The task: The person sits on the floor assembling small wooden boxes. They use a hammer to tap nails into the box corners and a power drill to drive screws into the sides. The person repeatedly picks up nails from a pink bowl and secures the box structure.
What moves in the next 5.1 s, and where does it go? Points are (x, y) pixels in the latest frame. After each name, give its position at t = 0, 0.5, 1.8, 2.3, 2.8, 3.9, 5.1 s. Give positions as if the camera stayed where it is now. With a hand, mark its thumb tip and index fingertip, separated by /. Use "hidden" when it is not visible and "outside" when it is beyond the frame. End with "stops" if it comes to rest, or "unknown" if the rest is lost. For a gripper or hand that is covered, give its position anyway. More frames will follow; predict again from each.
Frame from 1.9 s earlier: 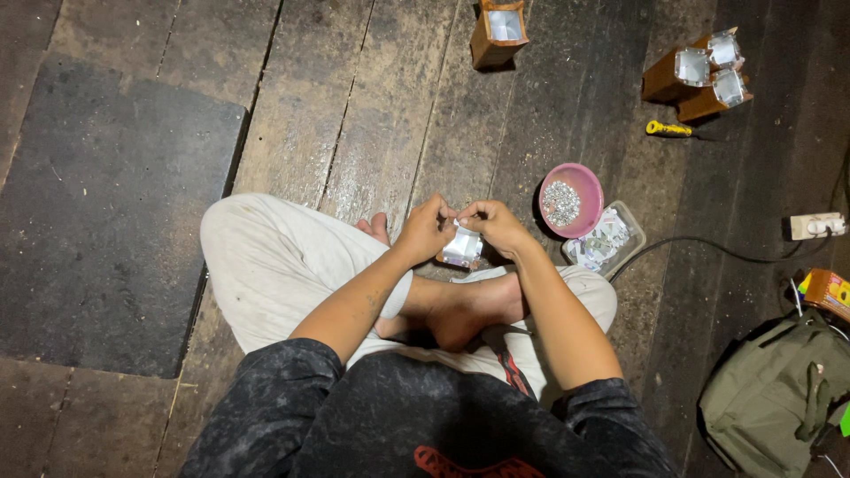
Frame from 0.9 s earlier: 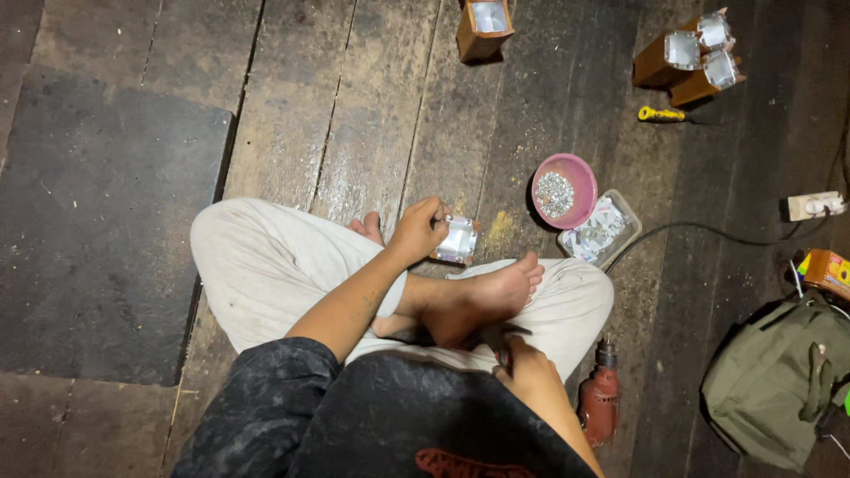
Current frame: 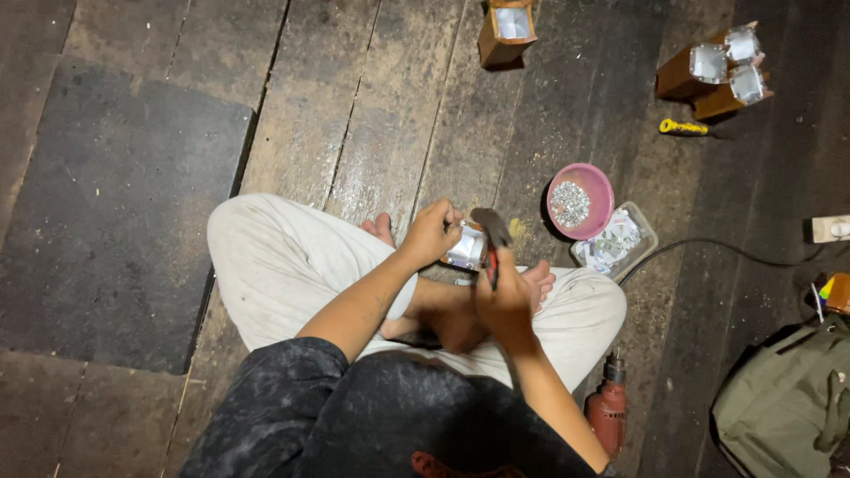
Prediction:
claw hammer with red and black handle: (493, 258) (490, 258) (509, 372) stops
left hand: (457, 229)/(448, 222) (456, 229)/(447, 224) (459, 218)/(474, 195) (459, 221)/(474, 211) (449, 221)/(451, 208) (457, 227)/(468, 196) (462, 225)/(473, 196)
right hand: (484, 266)/(515, 247) (480, 266)/(527, 258) (514, 385)/(504, 351) (621, 260)/(620, 245) (602, 248)/(607, 244) (480, 222)/(479, 213) (468, 227)/(470, 218)

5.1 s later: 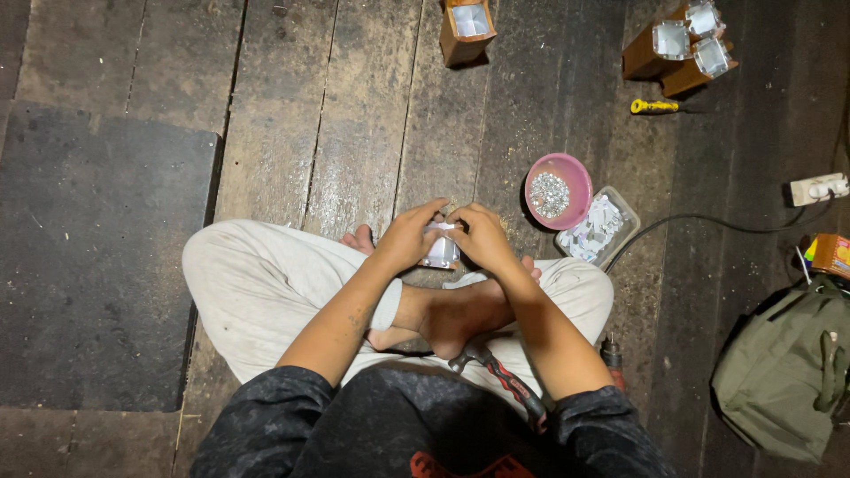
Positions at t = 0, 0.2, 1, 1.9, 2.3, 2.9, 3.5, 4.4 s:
red power drill: (614, 372) (614, 372) (601, 407) (653, 304) (545, 239) (510, 227) (489, 229) (477, 227)
left hand: (440, 231)/(447, 201) (441, 229)/(448, 203) (439, 228)/(444, 209) (438, 228)/(444, 209) (443, 227)/(446, 216) stops
right hand: (447, 232)/(448, 223) (450, 234)/(451, 221) (601, 422)/(589, 429) (661, 355)/(700, 307) (580, 282)/(605, 219) (552, 268)/(569, 209) (533, 271)/(546, 209) (528, 265)/(535, 200)

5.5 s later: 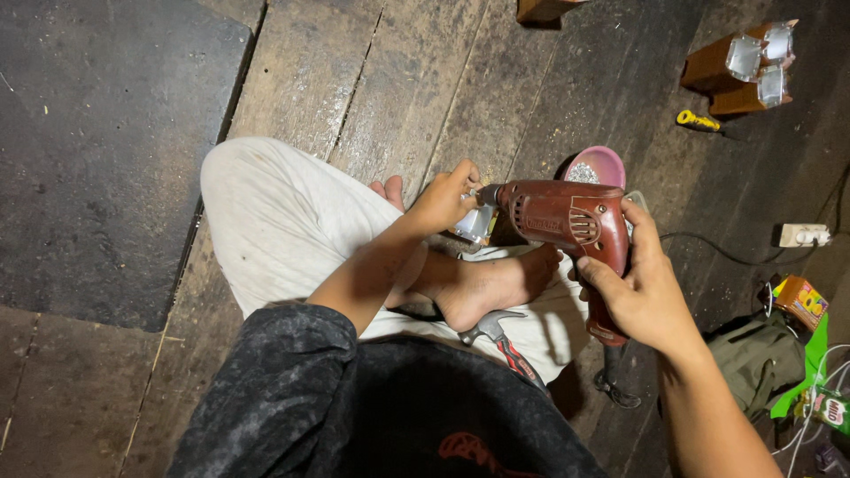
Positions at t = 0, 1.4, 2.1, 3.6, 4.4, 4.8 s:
red power drill: (568, 222) (557, 220) (701, 347) hidden hidden hidden
right hand: (584, 263)/(613, 203) (570, 262)/(597, 200) (699, 389)/(701, 356) (572, 200)/(575, 194) (544, 190)/(544, 184) (484, 199)/(485, 193)

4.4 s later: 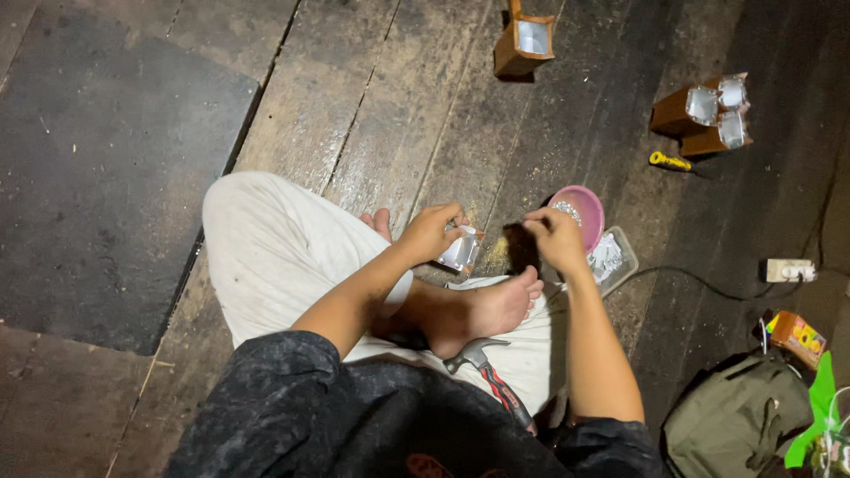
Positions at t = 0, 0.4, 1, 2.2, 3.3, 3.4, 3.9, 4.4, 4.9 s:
claw hammer with red and black handle: (495, 382) (495, 382) (495, 382) (527, 284) (495, 265) (507, 251) (491, 378) stops
right hand: (525, 223)/(525, 217) (469, 230)/(470, 225) (467, 232)/(469, 226) (510, 295)/(538, 267) (493, 272)/(504, 250) (496, 271)/(506, 257) (488, 384)/(500, 350) (562, 234)/(565, 223) (562, 231)/(564, 226)

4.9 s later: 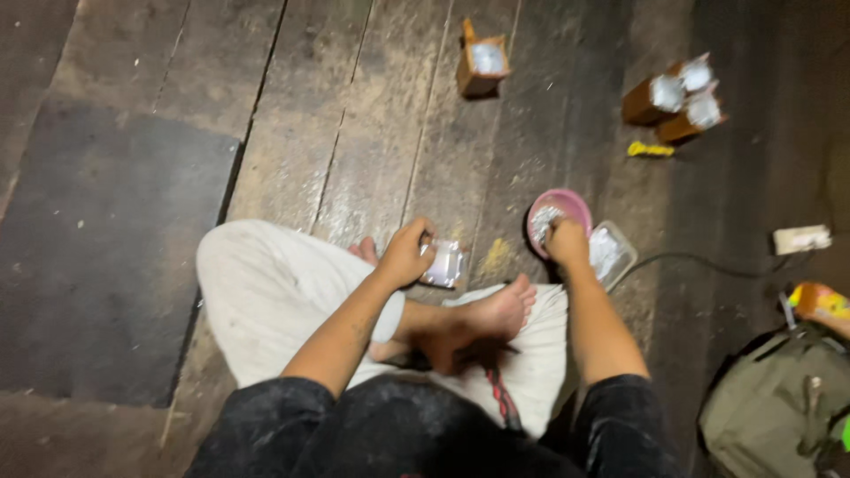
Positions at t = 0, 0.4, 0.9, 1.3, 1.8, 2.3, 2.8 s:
claw hammer with red and black handle: (497, 386) (497, 386) (497, 386) (497, 386) (497, 386) (494, 374) (470, 277)
right hand: (549, 238)/(551, 233) (557, 230)/(564, 229) (472, 249)/(468, 241) (438, 247)/(434, 243) (441, 248)/(455, 238) (485, 393)/(500, 373) (461, 286)/(479, 269)

